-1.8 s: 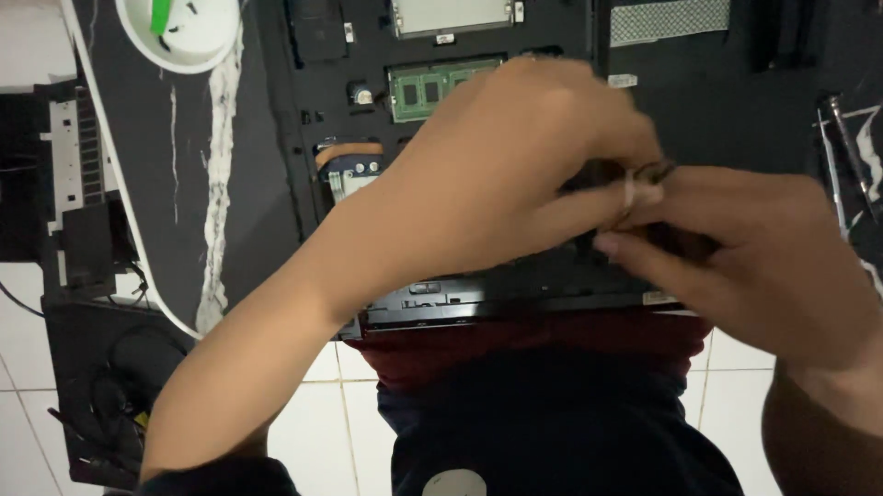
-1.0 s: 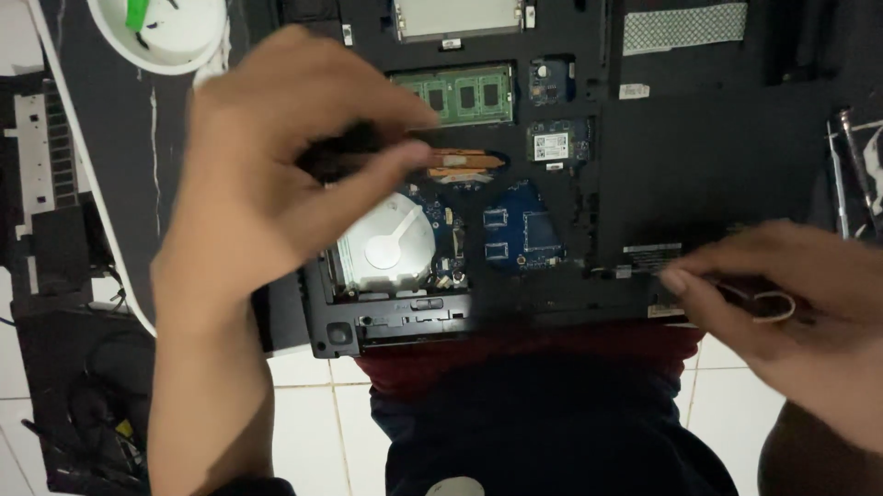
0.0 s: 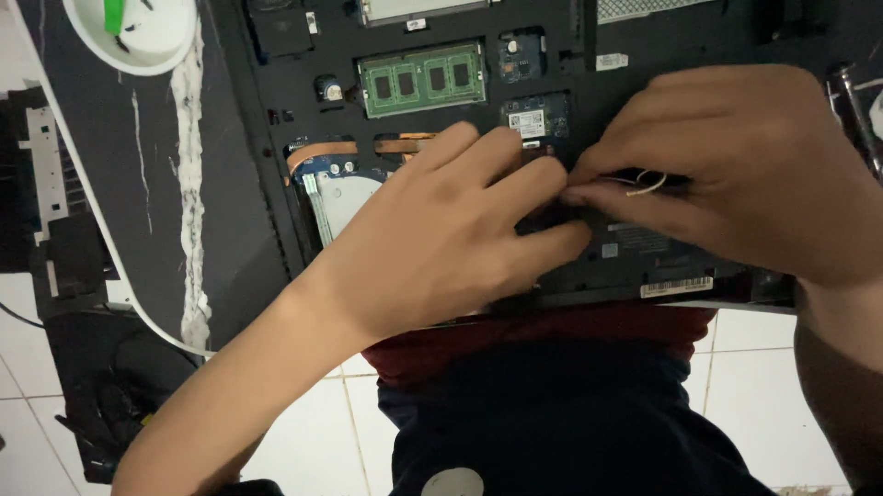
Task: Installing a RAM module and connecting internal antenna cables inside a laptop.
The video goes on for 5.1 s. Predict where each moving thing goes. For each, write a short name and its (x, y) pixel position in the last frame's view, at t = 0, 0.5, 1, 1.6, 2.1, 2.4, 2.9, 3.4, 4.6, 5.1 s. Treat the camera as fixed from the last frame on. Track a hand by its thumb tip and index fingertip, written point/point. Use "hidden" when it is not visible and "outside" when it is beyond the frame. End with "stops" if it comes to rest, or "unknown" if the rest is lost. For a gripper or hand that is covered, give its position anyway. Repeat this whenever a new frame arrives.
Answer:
black and white antenna cables: (635, 180) (650, 166) (654, 179) (647, 172) (681, 179) (665, 183) (643, 170) (648, 159) (572, 142) (572, 139)
thin metal pick tool: (831, 147) (831, 147) (831, 147) (831, 147) (831, 147) (831, 147) (831, 147) (831, 147) (831, 147) (827, 181)
left hand: (548, 200)/(564, 227) (568, 213)/(563, 210) (564, 217)/(549, 249) (564, 200)/(551, 238) (527, 181)/(543, 204) (566, 233)/(568, 250) (552, 196)/(567, 227) (515, 176)/(550, 184) (579, 133)/(557, 146) (577, 127)/(561, 137)
right hand: (568, 199)/(582, 172) (606, 167)/(610, 168) (591, 176)/(611, 182) (578, 173)/(605, 177) (617, 192)/(633, 180) (598, 184)/(615, 195) (576, 174)/(601, 174) (591, 169)/(608, 154) (836, 189)/(863, 172) (833, 242)/(864, 214)

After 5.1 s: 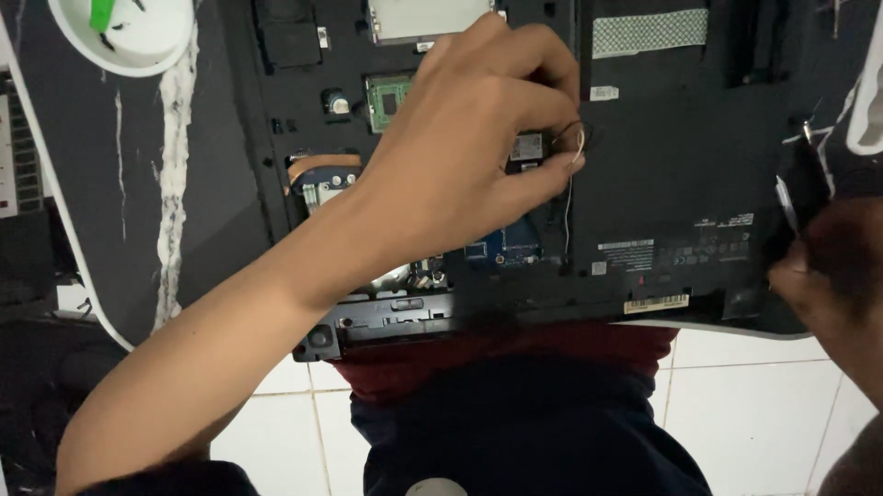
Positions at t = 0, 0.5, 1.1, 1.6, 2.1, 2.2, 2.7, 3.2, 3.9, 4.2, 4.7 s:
thin metal pick tool: (789, 209) (763, 195) (712, 165) (685, 164) (683, 164) (681, 166) (682, 169) (697, 179) (683, 167) (679, 165) (678, 160)
left hand: (580, 152)/(566, 160) (588, 153)/(571, 159) (589, 145)/(561, 156) (580, 142)/(567, 155) (579, 143)/(566, 156) (580, 140)/(565, 157) (585, 143)/(561, 149) (582, 138)/(549, 154) (575, 139)/(550, 151) (574, 139)/(552, 149) (578, 140)/(543, 147)

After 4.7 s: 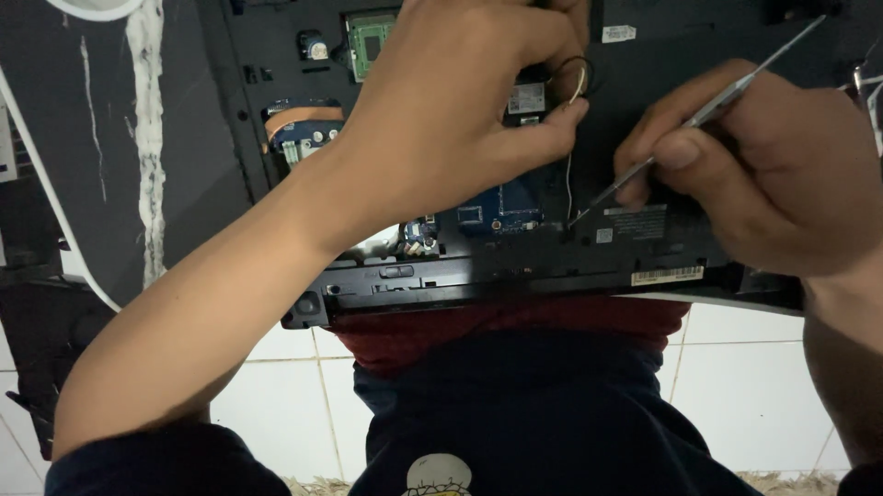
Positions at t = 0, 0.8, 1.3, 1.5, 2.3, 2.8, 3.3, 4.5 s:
right hand: (665, 153)/(630, 139) (661, 148)/(633, 137) (656, 152)/(628, 142) (666, 144)/(633, 132) (662, 144)/(632, 130) (661, 144)/(630, 129) (660, 144)/(629, 132) (675, 131)/(653, 124)

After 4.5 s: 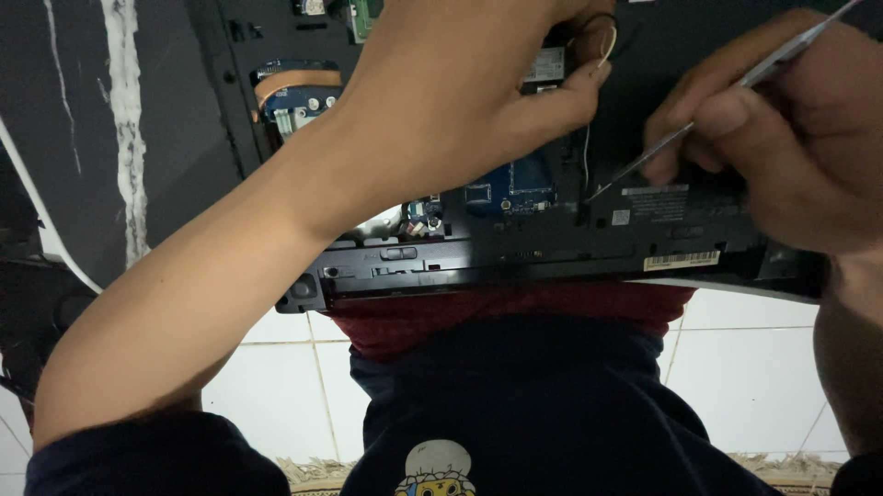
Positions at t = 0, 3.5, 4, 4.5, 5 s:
black and white antenna cables: (603, 66) hidden hidden (591, 91) (587, 169)
thin metal pick tool: (728, 95) (738, 164) (742, 157) stops
right hand: (707, 106)/(680, 99) (685, 176)/(672, 179) (673, 173)/(670, 185) (669, 181)/(663, 192) (668, 172)/(677, 193)

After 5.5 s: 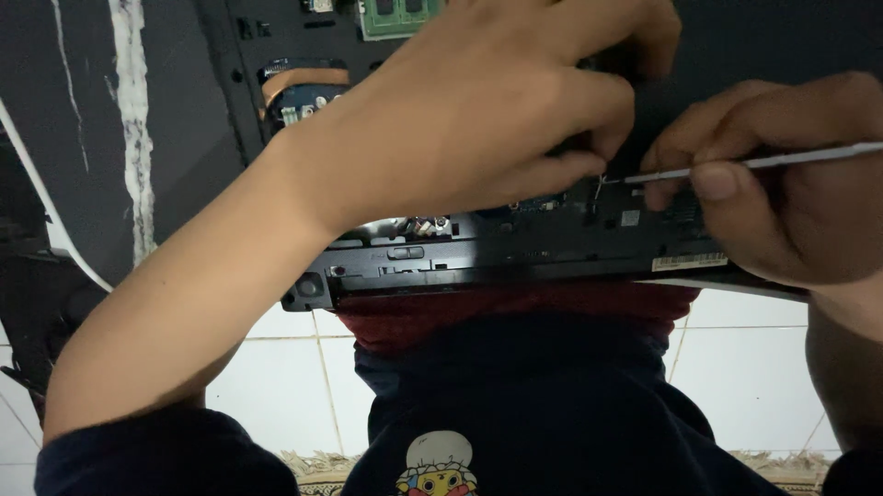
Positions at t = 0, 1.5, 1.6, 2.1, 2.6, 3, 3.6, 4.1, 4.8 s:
black and white antenna cables: (602, 180) (587, 142) (584, 140) (583, 138) (569, 139) (564, 142) (564, 139) (563, 139) (570, 125)
thin metal pick tool: (766, 161) (766, 156) (773, 151) (774, 148) (771, 156) (762, 155) (763, 151) (760, 152) (765, 139)
left hand: (607, 134)/(569, 141) (603, 144)/(578, 146) (604, 142)/(573, 149) (601, 144)/(574, 149) (603, 147)/(570, 140) (598, 146)/(563, 142) stops
right hand: (695, 167)/(692, 177) (687, 166)/(686, 181) (712, 154)/(706, 171) (719, 149)/(708, 161) (709, 163)/(713, 152) (691, 166)/(690, 166) (718, 155)/(704, 171) (710, 156)/(696, 169) (704, 143)/(683, 170)

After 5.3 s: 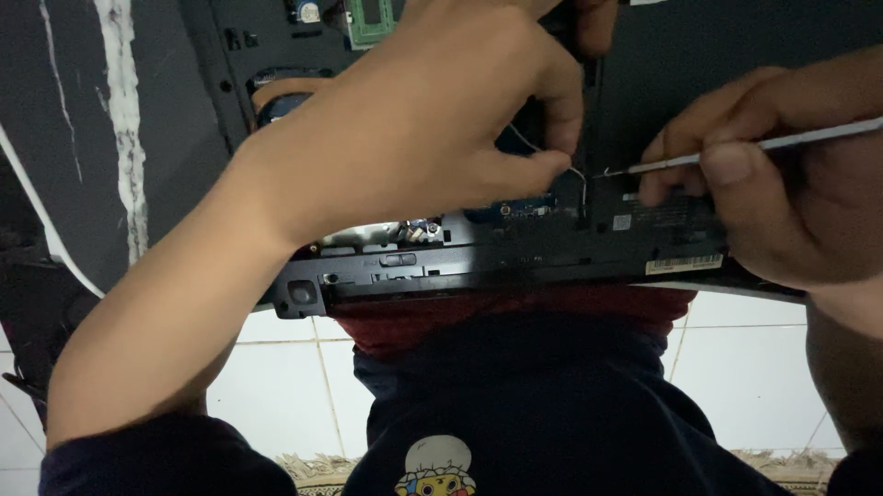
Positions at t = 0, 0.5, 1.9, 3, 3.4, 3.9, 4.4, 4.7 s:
black and white antenna cables: (533, 146) (545, 156) (568, 170) (566, 161) (559, 166) (543, 142) (548, 128) (544, 132)
thin metal pick tool: (762, 145) (766, 144) (753, 165) (744, 173) stops
left hand: (567, 151)/(530, 159) (532, 124)/(498, 137) (545, 178)/(546, 164) (546, 125)/(555, 148) (507, 124)/(494, 177) (550, 132)/(554, 152) (568, 147)/(563, 160) (557, 145)/(560, 157)
right hand: (711, 146)/(697, 159) (711, 141)/(705, 173) (708, 174)/(701, 153) (678, 180)/(659, 188) (692, 185)/(675, 168) (679, 173)/(654, 189) (681, 177)/(648, 193) (692, 185)/(676, 165)

